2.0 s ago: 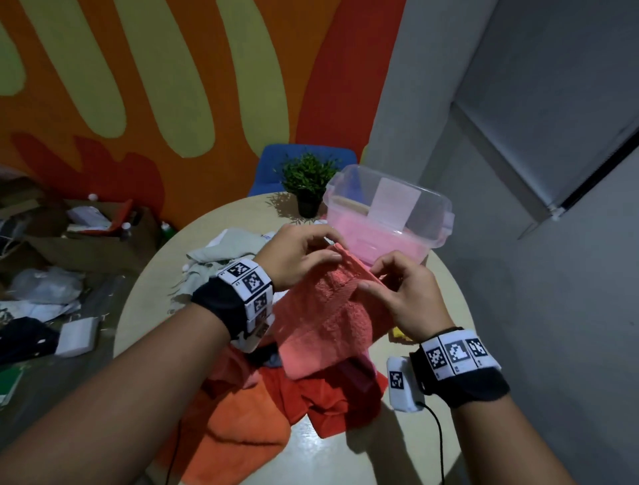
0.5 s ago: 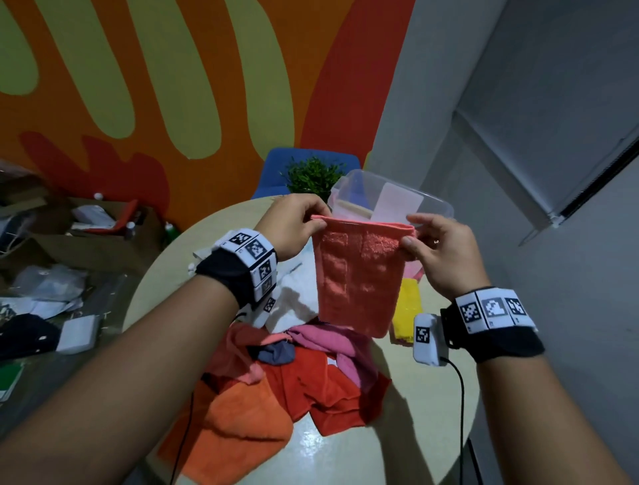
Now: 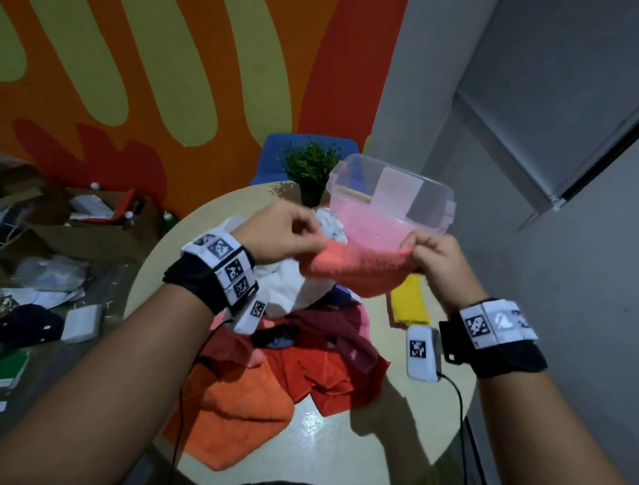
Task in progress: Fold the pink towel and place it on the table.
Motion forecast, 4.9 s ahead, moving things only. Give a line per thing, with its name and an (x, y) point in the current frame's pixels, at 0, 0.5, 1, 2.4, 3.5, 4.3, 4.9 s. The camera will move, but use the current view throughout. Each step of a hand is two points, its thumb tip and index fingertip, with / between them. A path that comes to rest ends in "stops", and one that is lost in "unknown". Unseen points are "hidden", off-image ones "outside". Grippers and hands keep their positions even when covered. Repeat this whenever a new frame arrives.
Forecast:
coral pink towel: (357, 266) (333, 333) (334, 312) (336, 300) (329, 340) (349, 299) (406, 287)
left hand: (322, 244)/(321, 244) (308, 324)/(308, 316) (300, 327)/(300, 328) (316, 280)/(317, 273) (297, 361)/(301, 364) (325, 302)/(321, 288) (359, 300)/(363, 287)
right hand: (403, 260)/(398, 262) (366, 334)/(370, 338) (364, 310)/(364, 309) (371, 299)/(366, 293) (354, 343)/(355, 342) (352, 340)/(349, 315) (377, 341)/(364, 295)

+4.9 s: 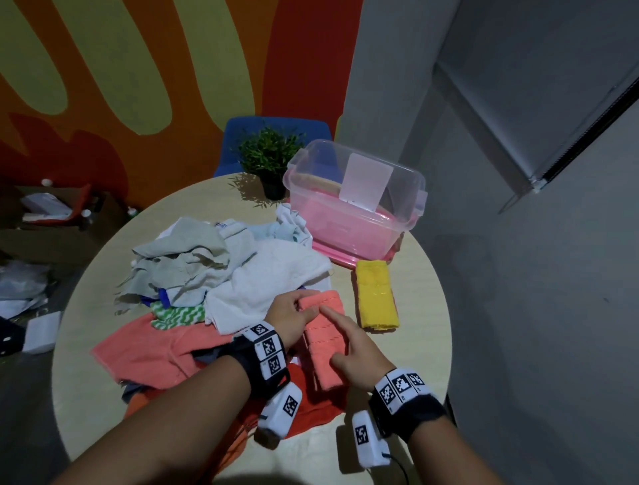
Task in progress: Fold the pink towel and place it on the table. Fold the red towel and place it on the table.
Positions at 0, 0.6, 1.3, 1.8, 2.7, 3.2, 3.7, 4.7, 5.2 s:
coral pink towel: (326, 338) (383, 263) (375, 269) (332, 320) stops
red towel: (313, 405) (313, 405) (313, 405) (299, 396) (292, 317) (256, 336) (264, 344) (285, 336) (275, 340)
left hand: (318, 311)/(322, 296) (292, 317)/(306, 307) (269, 334)/(276, 331) (265, 404)/(287, 372) (235, 305)/(225, 299) (237, 286)/(235, 271) (262, 306)/(248, 292) (268, 279)/(262, 274) (240, 272)/(257, 259)
right hand: (336, 357)/(321, 306) (379, 293)/(373, 263) (355, 297)/(381, 268) (316, 340)/(317, 345) (331, 299)/(321, 293) (273, 328)/(275, 309) (276, 294)/(259, 282) (281, 284)/(266, 273) (266, 307)/(273, 294)

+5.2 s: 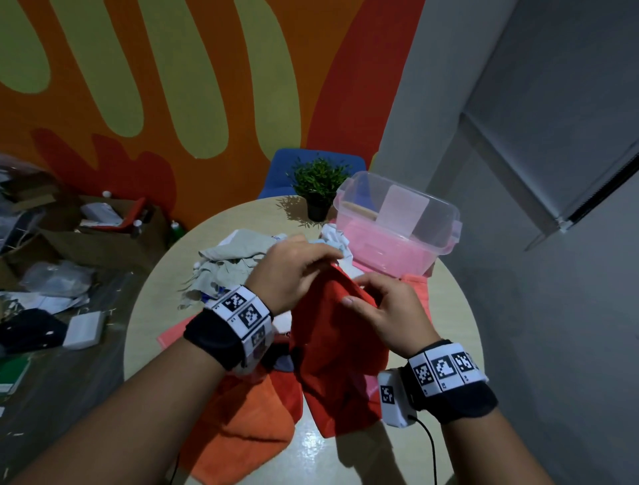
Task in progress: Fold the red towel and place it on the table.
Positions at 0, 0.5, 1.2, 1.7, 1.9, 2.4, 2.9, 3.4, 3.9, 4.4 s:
red towel: (334, 335) (351, 267) (339, 294) (337, 277) (316, 357) (317, 360) (316, 355) (324, 353) (327, 295) (338, 270)
left hand: (323, 267)/(338, 258) (280, 200)/(282, 198) (263, 218)/(270, 216) (268, 246)/(277, 247) (260, 344)/(269, 350) (273, 316)/(273, 317) (269, 310)/(275, 303) (344, 326)/(358, 294) (329, 243)/(339, 239) (324, 222)/(319, 215)
right hand: (341, 298)/(346, 289) (419, 244)/(426, 249) (423, 243)/(429, 239) (424, 288)/(419, 288) (398, 363)/(391, 364) (391, 345)/(386, 346) (361, 356)/(369, 348) (353, 328)/(348, 321) (376, 276)/(381, 273) (394, 230)/(396, 226)

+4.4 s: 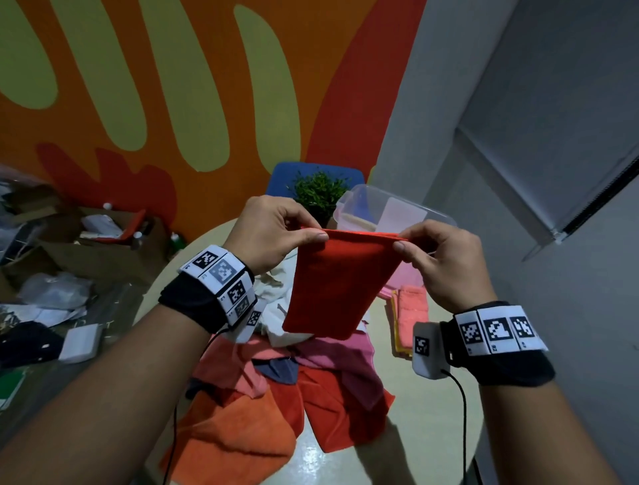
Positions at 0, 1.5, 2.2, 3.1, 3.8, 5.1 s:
red towel: (339, 282) (342, 380) (334, 372) (349, 359) (343, 376) (360, 351)
left hand: (326, 236)/(321, 229) (319, 360)/(321, 346) (316, 361)/(307, 345) (327, 323)/(326, 317) (311, 373)/(321, 357) (338, 337)/(339, 312)
right hand: (394, 243)/(396, 239) (386, 370)/(376, 366) (357, 362)/(354, 352) (375, 328)/(376, 314) (366, 372)/(362, 355) (388, 345)/(395, 349)

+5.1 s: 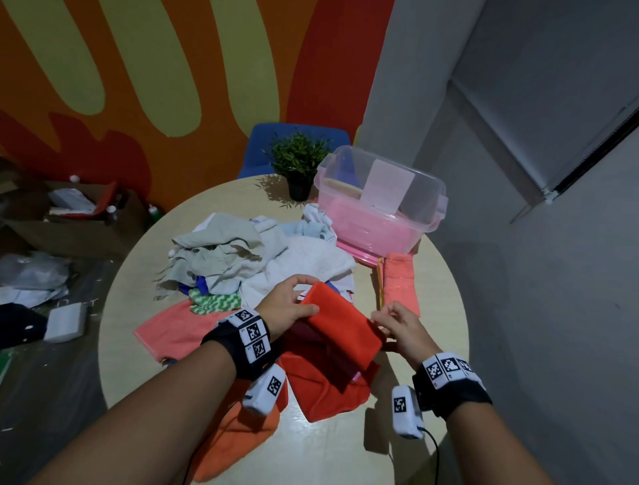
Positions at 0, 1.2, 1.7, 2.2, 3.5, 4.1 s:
coral pink towel: (400, 283) (395, 281) (373, 279) (382, 281) (376, 292) (376, 292)
red towel: (342, 324) (436, 290) (401, 294) (406, 297) stops
red towel: (327, 385) (327, 385) (327, 385) (327, 385) (338, 326) (351, 283)
folded yellow towel: (380, 287) hidden (383, 250) (395, 307) hidden (376, 320)
left hand: (319, 311)/(319, 286) (409, 304)/(403, 277) (388, 305)/(381, 277) (363, 295)/(368, 294) (287, 296)/(278, 292) (281, 259)/(277, 258)
right hand: (370, 317)/(378, 321) (445, 295)/(441, 265) (398, 318)/(402, 282) (398, 299)/(391, 295) (348, 299)/(332, 277) (411, 249)/(408, 238)

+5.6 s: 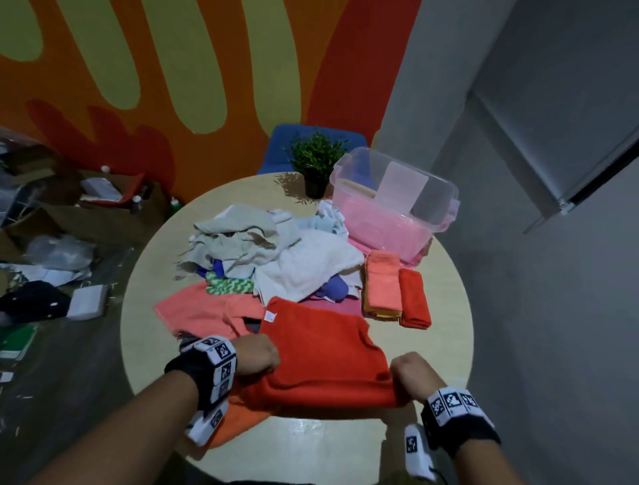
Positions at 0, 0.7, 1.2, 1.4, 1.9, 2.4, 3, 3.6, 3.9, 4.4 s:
red towel: (321, 355) (324, 340) (322, 342) (325, 338) (327, 303) (325, 270) (339, 278) (344, 287) (325, 355) (325, 347)
left hand: (275, 366)/(267, 373) (268, 299)/(269, 301) (290, 284)/(298, 280) (328, 296)/(338, 278) (345, 261)/(343, 254) (318, 218)/(323, 212) (312, 215)/(320, 205) (314, 274)/(315, 274) (300, 365)/(300, 364) (292, 313)/(293, 315)
right hand: (390, 369)/(386, 376) (388, 321)/(387, 318) (365, 352)/(371, 342) (369, 334)/(365, 324) (355, 275)/(358, 269) (382, 240)/(376, 236) (396, 230)/(394, 225) (392, 287)/(383, 292) (365, 364)/(363, 368) (355, 316)/(356, 310)

